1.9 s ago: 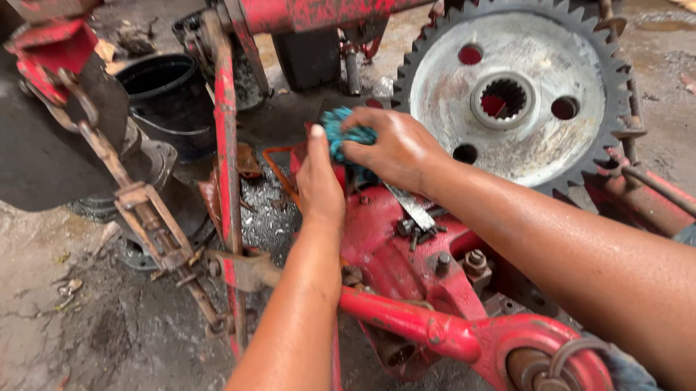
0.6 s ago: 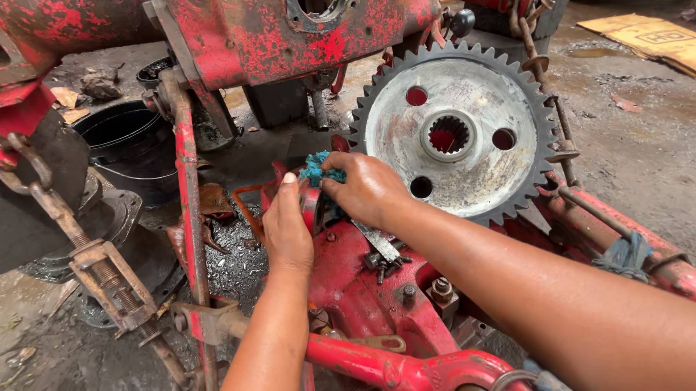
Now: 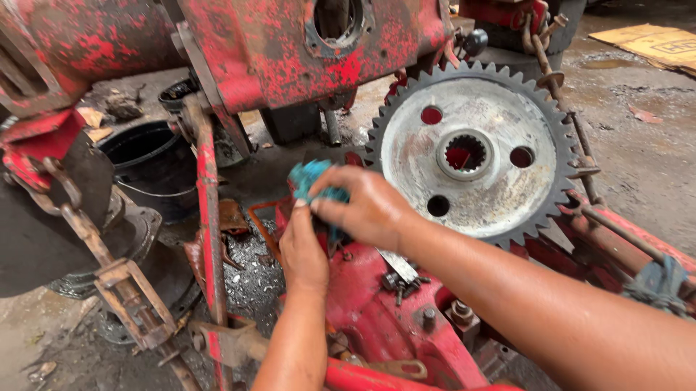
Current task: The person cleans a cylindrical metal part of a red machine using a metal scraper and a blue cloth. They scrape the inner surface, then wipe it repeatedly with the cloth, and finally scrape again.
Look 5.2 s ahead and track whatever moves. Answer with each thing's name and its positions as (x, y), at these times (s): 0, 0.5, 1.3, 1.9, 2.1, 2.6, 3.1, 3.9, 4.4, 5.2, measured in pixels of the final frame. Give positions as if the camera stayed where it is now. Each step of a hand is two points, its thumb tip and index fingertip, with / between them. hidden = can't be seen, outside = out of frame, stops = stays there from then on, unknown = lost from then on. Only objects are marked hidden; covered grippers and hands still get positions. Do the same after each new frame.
blue cloth: (315, 184) (312, 170) (311, 186) (328, 192) (309, 187) (315, 174) (343, 176) (333, 173) (361, 136) (352, 152)
flanged cylindrical metal housing: (323, 230) (299, 224) (328, 236) (332, 231) (331, 237) (326, 225) (341, 233) (319, 217) (308, 223) (312, 226)
left hand: (297, 203)/(312, 199) (315, 205)/(328, 209) (308, 205)/(324, 206) (309, 206)/(329, 208) (306, 208)/(324, 205) (299, 201)/(330, 204) (304, 199)/(343, 210) (280, 204)/(321, 220) (274, 202)/(314, 200) (288, 201)/(305, 194)
right hand: (321, 206)/(322, 193) (332, 200)/(322, 183) (336, 199)/(330, 186) (341, 200)/(342, 183) (334, 197)/(333, 181) (334, 202)/(337, 186) (361, 205)/(357, 195) (334, 198)/(340, 201) (357, 154)/(362, 142) (353, 162)/(372, 144)

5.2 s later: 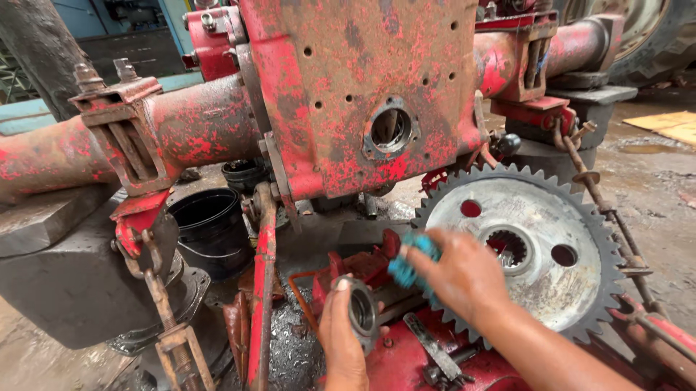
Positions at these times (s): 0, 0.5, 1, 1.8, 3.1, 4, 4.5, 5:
blue cloth: (413, 263) (403, 246) (399, 299) (418, 343) stops
flanged cylindrical metal housing: (359, 311) (340, 314) (343, 313) (361, 315) (375, 316) (376, 317) (377, 316) (381, 322)
flat metal scraper: (433, 346) (433, 346) (433, 346) hidden (402, 280) (398, 288) (387, 283) (380, 290)
left hand: (339, 286)/(353, 277) (314, 290)/(332, 288) (317, 285)/(333, 285) (345, 285)/(356, 286) (356, 289)/(371, 280) (353, 284)/(374, 293) (343, 288)/(368, 286) (347, 295)/(374, 289)
right hand: (403, 254)/(419, 236) (408, 271)/(407, 228) (399, 261)/(390, 247) (438, 358)/(437, 339) (388, 282)/(393, 292) (390, 288)/(410, 308) (380, 294)/(380, 284) (382, 299)/(389, 292)

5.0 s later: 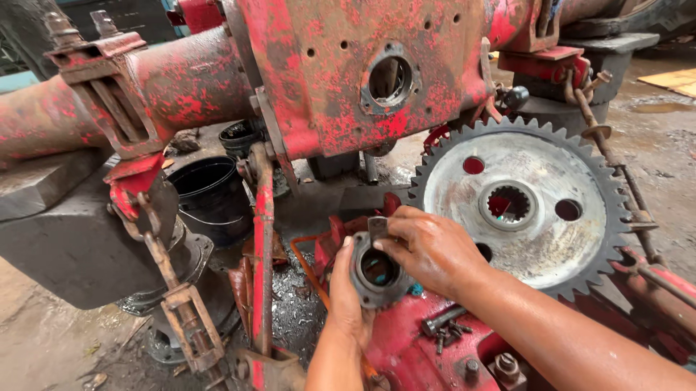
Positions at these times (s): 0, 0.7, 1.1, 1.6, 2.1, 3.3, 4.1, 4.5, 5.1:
flanged cylindrical metal housing: (380, 269) (371, 266) (347, 266) (359, 261) (368, 257) (378, 261) (360, 250) stops
flat metal scraper: (377, 235) (367, 227) (362, 227) (375, 223) (378, 221) (390, 242) (389, 216) (382, 215) (376, 225)
left hand: (345, 243)/(372, 238) (341, 236)/(363, 232) (322, 247)/(349, 241) (328, 245)/(358, 243) (338, 238)/(368, 241) (344, 238)/(372, 240) (323, 237)/(354, 223) (326, 238)/(354, 228) (321, 240)/(352, 232)
right hand: (380, 245)/(388, 239) (354, 238)/(371, 240) (342, 240)/(357, 239) (357, 236)/(382, 242) (361, 236)/(377, 231) (376, 239)/(372, 252) (383, 210)/(379, 217) (379, 209)/(372, 216) (366, 221)/(357, 231)

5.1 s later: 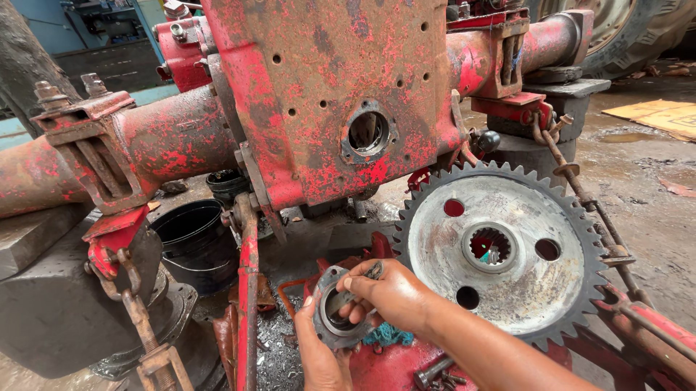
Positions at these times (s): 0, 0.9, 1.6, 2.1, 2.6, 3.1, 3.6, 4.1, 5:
flanged cylindrical metal housing: (343, 310) (322, 318) (352, 313) (353, 312) (356, 319) (352, 317) (350, 318) (352, 310) (364, 313)
flat metal scraper: (357, 287) (407, 265) (369, 286) (364, 281) (367, 291) (375, 312) (376, 324) (366, 292) (373, 281)
left hand: (305, 301)/(337, 289) (286, 308)/(312, 303) (315, 304)/(342, 291) (315, 299)/(347, 293) (324, 302)/(348, 301) (320, 302)/(345, 295) (319, 299)/(348, 307) (322, 300)/(351, 299) (330, 298)/(354, 295)
right hand: (349, 281)/(341, 291) (398, 245)/(400, 256) (367, 274)/(367, 282) (354, 269)/(357, 277) (348, 292)/(354, 305) (382, 328)/(369, 324) (376, 346)/(363, 329) (352, 300)/(368, 323) (356, 293)/(361, 296)

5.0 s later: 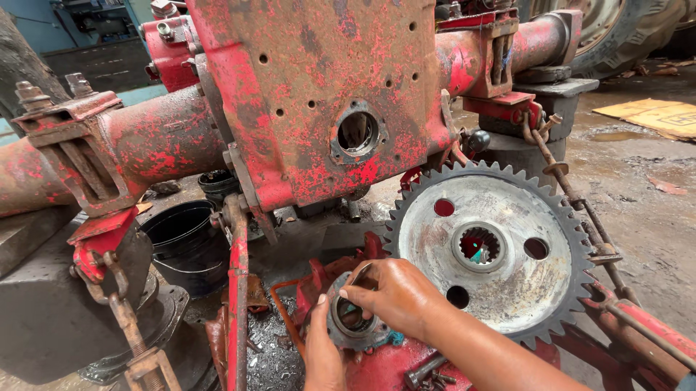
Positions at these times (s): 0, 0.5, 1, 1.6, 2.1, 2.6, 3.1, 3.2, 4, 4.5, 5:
flanged cylindrical metal housing: (355, 313) (343, 308) (353, 314) (358, 321) (329, 311) (325, 312) (322, 310) (321, 311) (326, 309) (351, 315) (356, 317)
flat metal scraper: (361, 281) (373, 264) (370, 255) (370, 264) (367, 280) (367, 279) (360, 287) (362, 283) (360, 288) (351, 280) (353, 274)
left hand: (320, 299)/(344, 295) (307, 302)/(336, 287) (315, 299)/(344, 292) (313, 297)/(346, 290) (297, 305)/(327, 299) (289, 309)/(316, 301) (288, 308)/(313, 298) (286, 308)/(307, 297) (294, 306)/(320, 297) (299, 299)/(340, 288) (303, 298)/(329, 297)
right hand: (344, 294)/(349, 296) (357, 277)/(379, 302) (365, 252)/(382, 280) (362, 268)/(361, 277) (361, 285)/(372, 299) (354, 284)/(358, 294) (347, 292)/(362, 311) (350, 288)/(360, 303) (351, 294)/(348, 300) (345, 291)/(357, 302) (344, 287)/(361, 283)

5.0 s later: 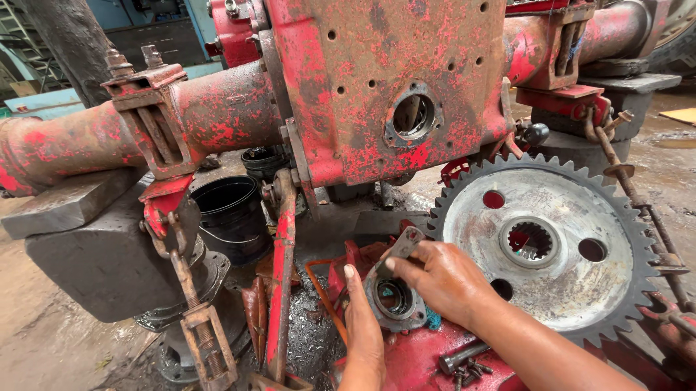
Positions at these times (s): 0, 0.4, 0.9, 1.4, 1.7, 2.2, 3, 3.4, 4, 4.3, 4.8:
flat metal scraper: (399, 253) (392, 261) (400, 256) (405, 255) (397, 266) (402, 260) (413, 244) (413, 248) (396, 263) (401, 252) (411, 246)
left hand: (345, 271)/(366, 275) (347, 272)/(368, 278) (344, 270)/(368, 277) (345, 272)/(374, 279) (344, 271)/(367, 277) (343, 272)/(360, 280) (357, 269)/(388, 275) (364, 268)/(386, 275) (360, 269)/(386, 277) (359, 268)/(386, 274) (362, 268)/(382, 278)
right hand: (390, 264)/(405, 263) (387, 277)/(402, 287) (396, 269)/(402, 279) (398, 267)/(402, 275) (393, 280)/(403, 291) (394, 271)/(406, 282) (402, 249)/(407, 258) (404, 256)/(414, 266) (392, 279)/(397, 275) (397, 268)/(401, 260) (401, 258)/(418, 272)

